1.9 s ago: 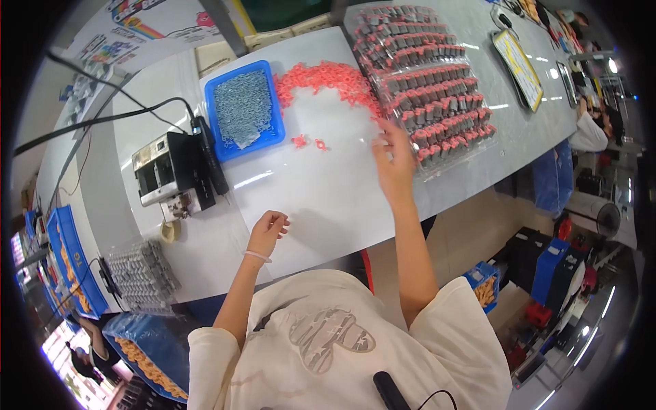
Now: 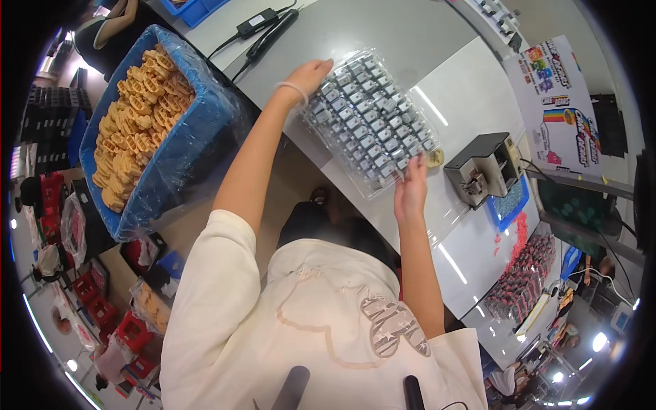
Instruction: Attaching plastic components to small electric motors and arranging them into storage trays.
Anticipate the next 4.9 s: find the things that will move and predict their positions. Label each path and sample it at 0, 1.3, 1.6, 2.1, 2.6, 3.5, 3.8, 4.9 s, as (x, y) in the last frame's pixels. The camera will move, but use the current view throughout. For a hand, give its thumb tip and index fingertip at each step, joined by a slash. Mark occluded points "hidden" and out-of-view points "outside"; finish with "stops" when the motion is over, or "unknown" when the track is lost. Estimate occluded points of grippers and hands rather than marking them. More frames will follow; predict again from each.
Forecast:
clear plastic tray of small motors: (371, 121) (385, 115) (385, 117) (389, 112) (388, 111) (458, 231) (450, 252) (461, 242)
small gray motor: hidden (366, 183) (366, 185) (372, 186) (376, 186) (440, 290) (433, 295) hidden
left hand: (334, 63)/(328, 67) (344, 61)/(318, 71) (351, 56)/(321, 70) (353, 59)/(331, 69) (352, 58)/(342, 76) (430, 182)/(412, 193) (427, 209)/(412, 218) (384, 130)/(386, 126)
right hand: (417, 157)/(416, 148) (404, 148)/(410, 136) (409, 144)/(412, 138) (418, 132)/(416, 126) (412, 132)/(414, 124) (469, 257)/(471, 246) (458, 267)/(461, 257) (476, 252)/(484, 249)

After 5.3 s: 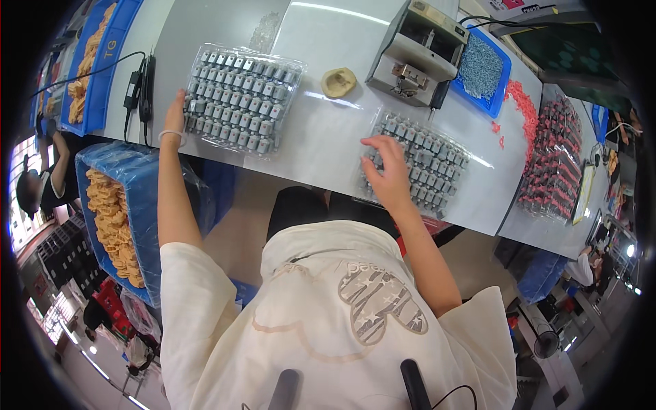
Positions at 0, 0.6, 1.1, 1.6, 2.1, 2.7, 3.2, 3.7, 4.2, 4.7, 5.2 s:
clear plastic tray of small motors: (418, 166) (418, 166) (409, 164) (408, 165) (400, 168) (334, 165) (210, 103) (212, 100) (228, 99) (254, 130) (322, 158)
stack of clear trays of motors: (242, 102) (242, 102) (242, 102) (242, 102) (242, 102) (242, 102) (242, 102) (242, 102) (229, 122) (254, 151) (317, 174)
small gray motor: hidden hidden hidden hidden hidden hidden (271, 151) (269, 152) (278, 154) (310, 187) (372, 213)
left hand: (181, 90)/(187, 93) (176, 99)/(183, 100) (306, 132)/(306, 119) (368, 131)/(362, 150) (375, 147)/(372, 146) (293, 161)/(303, 139) (177, 89)/(197, 90) (159, 78)/(173, 81) (176, 85)/(204, 83) (190, 122)/(221, 113) (244, 140)/(270, 123)
right hand: (367, 161)/(369, 143) (393, 165)/(394, 150) (463, 175)/(449, 174) (454, 170)/(443, 166) (431, 188)/(433, 170) (395, 191)/(400, 165) (274, 80)/(280, 75) (271, 97)/(281, 93) (309, 95)/(287, 92) (333, 128)/(311, 121) (400, 163)/(377, 150)

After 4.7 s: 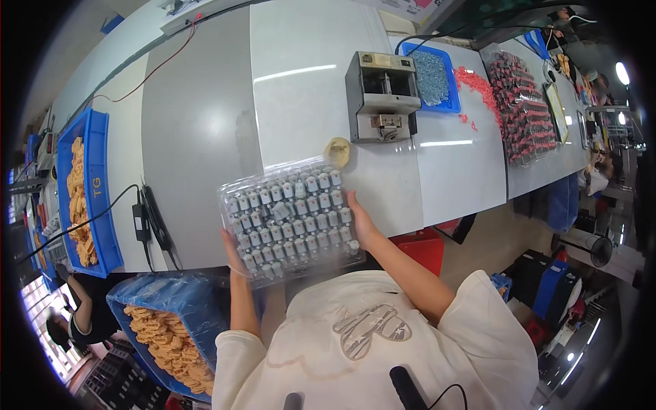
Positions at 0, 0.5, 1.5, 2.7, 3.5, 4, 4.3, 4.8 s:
clear plastic tray of small motors: (290, 218) (353, 218) (433, 186) (439, 170) (436, 169) (439, 178) (436, 167) (442, 165)
stack of clear trays of motors: (294, 236) (355, 233) (432, 204) (438, 189) (435, 186) (438, 194) (439, 199) (442, 207)
small gray motor: (353, 246) (412, 243) (480, 209) (485, 195) (480, 193) (489, 203) (488, 192) (485, 181)
small gray motor: hidden hidden (426, 228) hidden hidden (432, 227) (408, 207) (421, 191)
small gray motor: hidden hidden (419, 229) hidden hidden (425, 228) (399, 210) (415, 196)
left hand: (221, 230)/(245, 213) (280, 230)/(294, 207) unknown
right hand: (352, 191)/(329, 192) (414, 193)/(389, 192) (487, 186)/(467, 182) (487, 197)/(478, 184) (483, 195)/(472, 186) (486, 169)/(465, 169) (485, 173)/(471, 167) (482, 176)/(471, 160)

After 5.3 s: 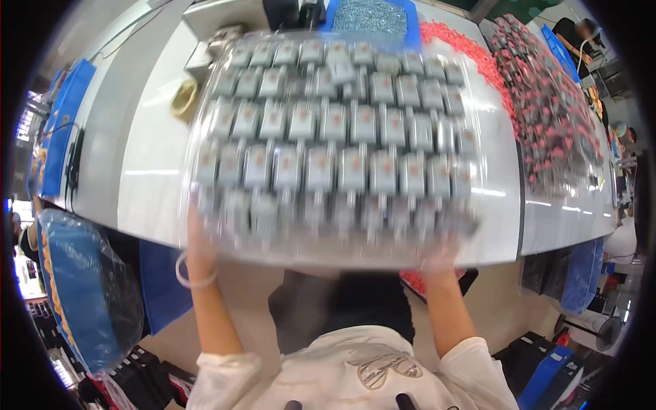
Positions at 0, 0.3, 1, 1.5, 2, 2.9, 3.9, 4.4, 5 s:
clear plastic tray of small motors: (333, 138) (325, 178) (327, 140) stops
stack of clear trays of motors: (322, 223) (322, 225) (323, 206) stops
small gray motor: (463, 222) (450, 259) (470, 229) (459, 210) (480, 228) (390, 323) (398, 323) (398, 324) (426, 317)
small gray motor: (264, 215) (254, 271) (261, 219) stops
small gray motor: (236, 213) (230, 267) (236, 217) stops
pink plastic motor cap: hidden hidden hidden hidden (479, 144) (401, 323) (407, 316) (411, 311) (432, 315)
left hand: (212, 223)/(200, 196) (181, 229)/(196, 213) (428, 249)/(434, 215) (454, 230)/(434, 209) (465, 238)/(473, 207) (387, 339)/(398, 303) (406, 350)/(403, 316) (390, 354)/(397, 299) (384, 335)/(394, 311)
right hand: (417, 211)/(425, 187) (421, 212)/(429, 189) (502, 148)/(499, 134) (453, 108)/(453, 100) (491, 145)/(485, 130) (393, 342)/(421, 322) (399, 350)/(419, 316) (388, 336)/(419, 303) (422, 333)/(439, 284)

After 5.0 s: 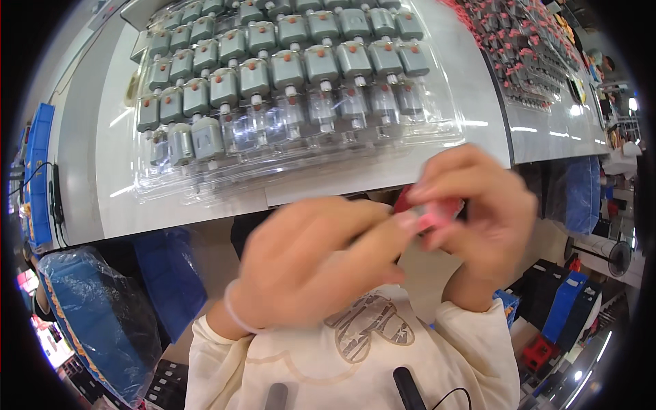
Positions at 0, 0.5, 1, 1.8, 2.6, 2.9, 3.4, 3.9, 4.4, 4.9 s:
small gray motor: (430, 216) (434, 101) (440, 93) (440, 102) stops
small gray motor: (208, 138) (211, 144) (215, 148) (192, 140) (202, 177) (200, 166) (222, 264) (348, 246) (337, 262) (341, 263)
pink plastic motor cap: (437, 214) (435, 83) (436, 78) (443, 82) stops
pink plastic motor cap: hidden hidden hidden hidden hidden hidden outside (402, 259) (345, 259) (356, 270)
left hand: (387, 255)/(388, 209) (230, 153)/(205, 118) (249, 165)/(210, 127) (213, 140)/(188, 116) (220, 178)/(219, 171) (221, 178)/(194, 179) (212, 290)/(209, 238) (350, 268)/(343, 215) (341, 287)/(332, 244) (346, 279)/(306, 250)
right hand: (431, 238)/(435, 174) (437, 102)/(451, 82) (440, 103)/(455, 77) (500, 27)/(496, 16) outside outside outside (412, 276)/(418, 248) (341, 298)/(342, 257) (356, 276)/(345, 266)

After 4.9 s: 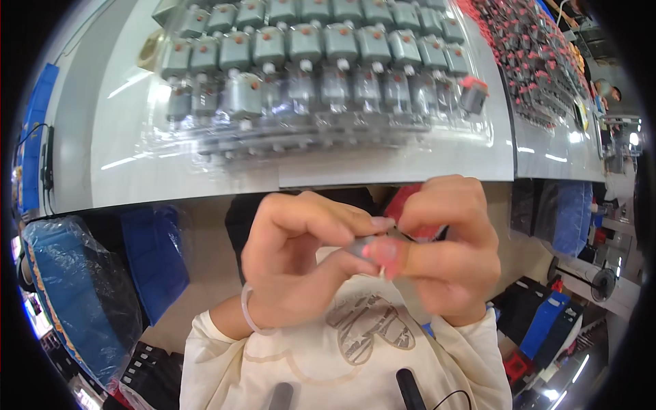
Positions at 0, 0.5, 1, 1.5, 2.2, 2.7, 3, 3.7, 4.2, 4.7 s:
small gray motor: (366, 249) (515, 146) (452, 98) (449, 102) stops
small gray motor: (244, 94) (244, 94) (249, 92) (169, 163) (292, 262) (307, 244) (383, 220) (375, 239) (378, 248) (381, 249)
pink plastic motor cap: (384, 256) (512, 132) (451, 80) (451, 87) stops
pink plastic motor cap: hidden hidden hidden hidden hidden (475, 8) (459, 231) (391, 241) (396, 244) (400, 246)
left hand: (371, 266)/(339, 230) (283, 148)/(245, 126) (269, 98)/(213, 98) (123, 129)/(189, 169) (317, 278)/(319, 234) (316, 258)/(314, 216) (380, 236)/(389, 194) (382, 267)/(381, 215) (377, 269)/(384, 222) (382, 274)/(385, 225)
right hand: (378, 264)/(378, 250) (496, 164)/(502, 139) (476, 109)/(474, 83) outside outside (476, 11)/(476, 4) (462, 247)/(479, 205) (387, 261)/(405, 232) (404, 279)/(400, 272) (393, 267)/(409, 236)

